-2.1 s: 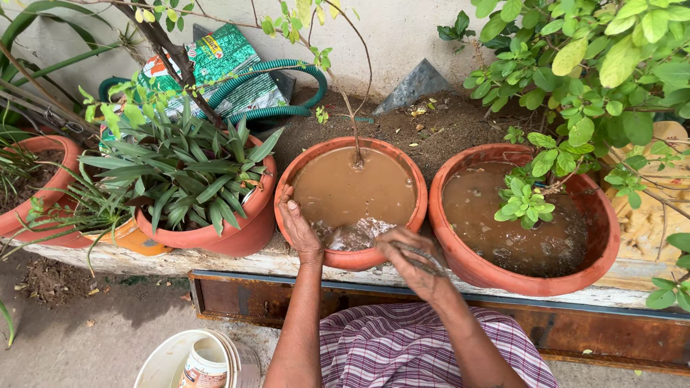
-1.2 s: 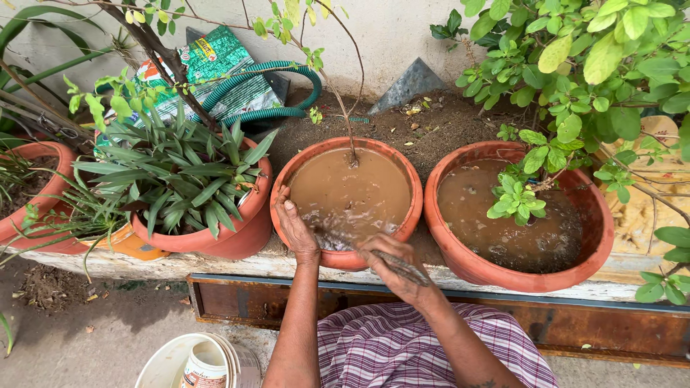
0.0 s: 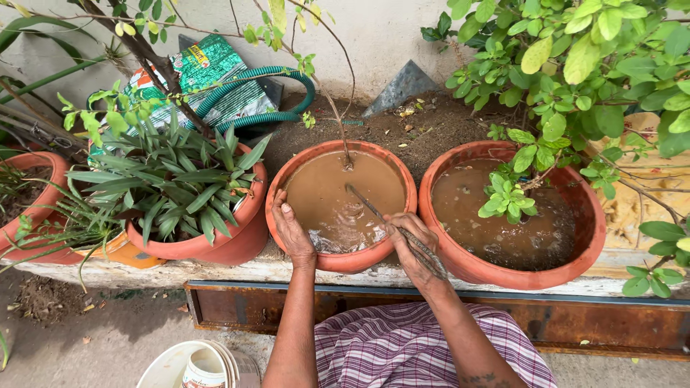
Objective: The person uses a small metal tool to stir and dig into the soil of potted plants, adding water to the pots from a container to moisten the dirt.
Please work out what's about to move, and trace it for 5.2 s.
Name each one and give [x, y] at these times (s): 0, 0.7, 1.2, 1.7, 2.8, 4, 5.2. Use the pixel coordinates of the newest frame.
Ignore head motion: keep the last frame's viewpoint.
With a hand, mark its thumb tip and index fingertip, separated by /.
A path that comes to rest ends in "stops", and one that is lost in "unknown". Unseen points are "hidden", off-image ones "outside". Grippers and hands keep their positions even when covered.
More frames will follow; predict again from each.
metal rod tool with loop handle: [395, 230] [383, 247] [388, 250] [419, 234] [377, 234] [392, 223] [372, 238]
left hand: [285, 205]/[285, 191] [284, 203]/[285, 190] [285, 203]/[286, 190] [285, 203]/[286, 190] [285, 204]/[285, 189] [273, 210]/[269, 194] [277, 206]/[273, 191]
right hand: [387, 229]/[386, 228] [373, 251]/[371, 253] [384, 244]/[380, 244] [407, 233]/[404, 233] [382, 224]/[374, 230] [386, 221]/[382, 223] [367, 237]/[364, 231]

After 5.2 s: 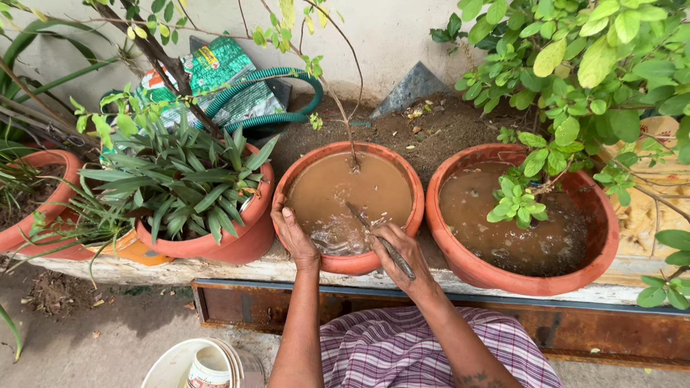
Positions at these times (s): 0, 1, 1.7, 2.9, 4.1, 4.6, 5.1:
metal rod tool with loop handle: [379, 239] [409, 229] [396, 228] [401, 251] [396, 242] [378, 237] [370, 225]
right hand: [374, 238]/[372, 233] [407, 226]/[404, 223] [395, 220]/[402, 229] [399, 267]/[393, 253] [391, 242]/[389, 238] [372, 239]/[367, 238] [365, 227]/[363, 229]

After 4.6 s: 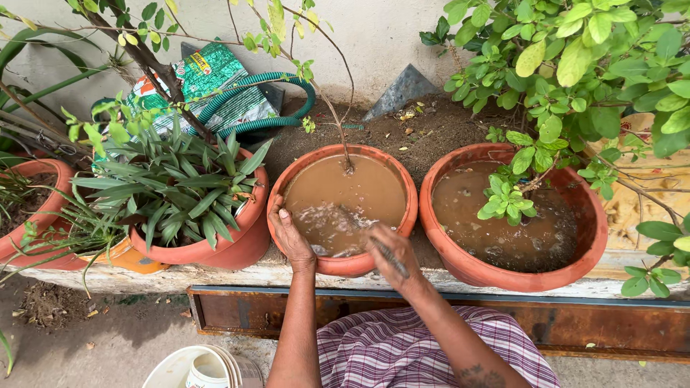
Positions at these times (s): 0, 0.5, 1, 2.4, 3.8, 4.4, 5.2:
metal rod tool with loop handle: [372, 239] [365, 228] [373, 227] [388, 243] [367, 251] [351, 252] [306, 249]
left hand: [281, 211]/[280, 197] [281, 212]/[280, 197] [281, 212]/[280, 196] [282, 213]/[282, 198] [373, 263]/[348, 221] [356, 249]/[356, 232] [287, 233]/[298, 253]
right hand: [366, 242]/[361, 241] [359, 229]/[357, 232] [368, 231]/[364, 225] [385, 242]/[383, 240] [360, 247]/[364, 239] [365, 256]/[361, 237] [369, 211]/[373, 210]

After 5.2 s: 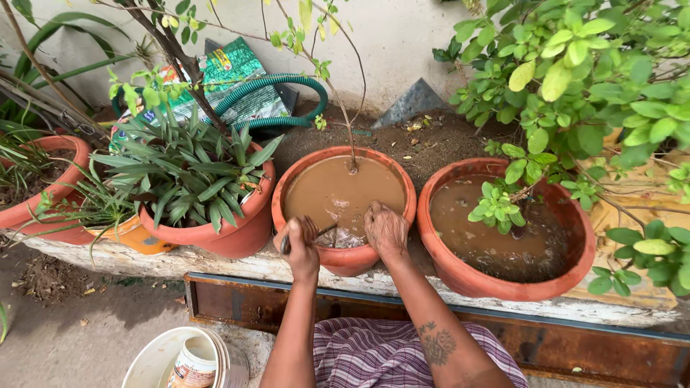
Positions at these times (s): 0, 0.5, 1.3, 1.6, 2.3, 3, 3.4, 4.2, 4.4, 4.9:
metal rod tool with loop handle: [307, 237] [316, 225] [325, 219] [329, 236] [321, 241] [311, 251] [303, 251] [309, 242] [321, 239] [326, 233]
left hand: [292, 220]/[299, 241] [307, 204]/[312, 221] [321, 211]/[324, 227] [336, 219]/[333, 238] [309, 223]/[314, 245] [311, 235]/[309, 253] [300, 249]/[302, 263] [311, 246]/[311, 256] [318, 238]/[322, 253] [329, 217]/[327, 233]

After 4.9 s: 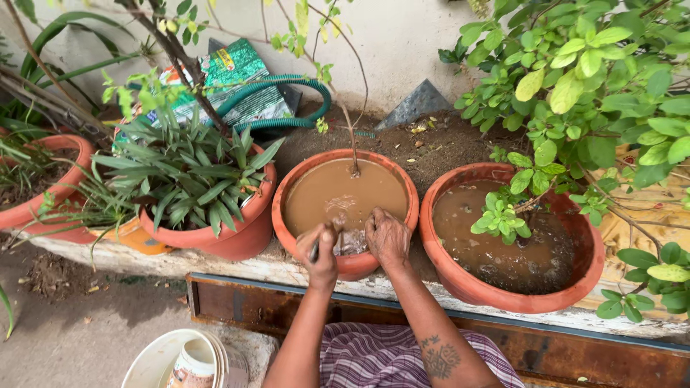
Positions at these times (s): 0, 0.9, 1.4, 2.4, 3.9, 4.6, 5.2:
metal rod tool with loop handle: [325, 239] [337, 218] [342, 195] [363, 237] [392, 271] [391, 257] [404, 238]
left hand: [328, 223]/[326, 239] [339, 208]/[341, 223] [339, 191]/[340, 206] [370, 224]/[369, 233] [315, 206]/[302, 200] stops
right hand: [372, 216]/[375, 217] [370, 218]/[374, 217] [368, 220]/[371, 218] [376, 230]/[375, 218] [402, 287]/[400, 258] [414, 281]/[392, 247] [426, 267]/[408, 232]

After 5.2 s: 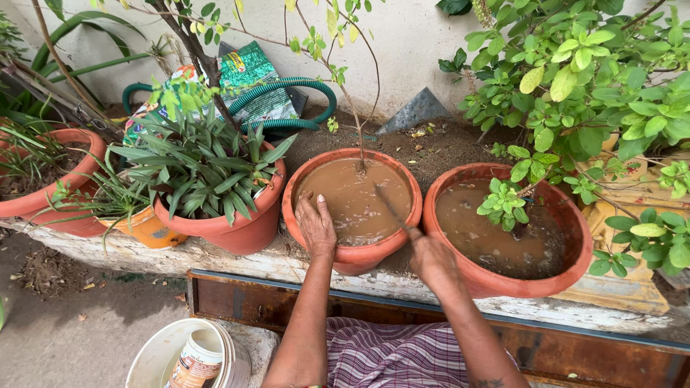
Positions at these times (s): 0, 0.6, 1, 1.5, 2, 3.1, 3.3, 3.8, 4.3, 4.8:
metal rod tool with loop handle: [406, 227] [406, 220] [394, 222] [401, 212] [397, 215] [395, 216] [401, 221] [404, 240] [395, 228] [389, 228]
right hand: [427, 254]/[410, 222] [420, 244]/[407, 217] [406, 242]/[399, 222] [415, 237]/[406, 211] [408, 230]/[401, 207] [409, 237]/[400, 214] [414, 243]/[404, 218] [417, 251]/[410, 246] [410, 244]/[397, 226] [398, 240]/[383, 223]

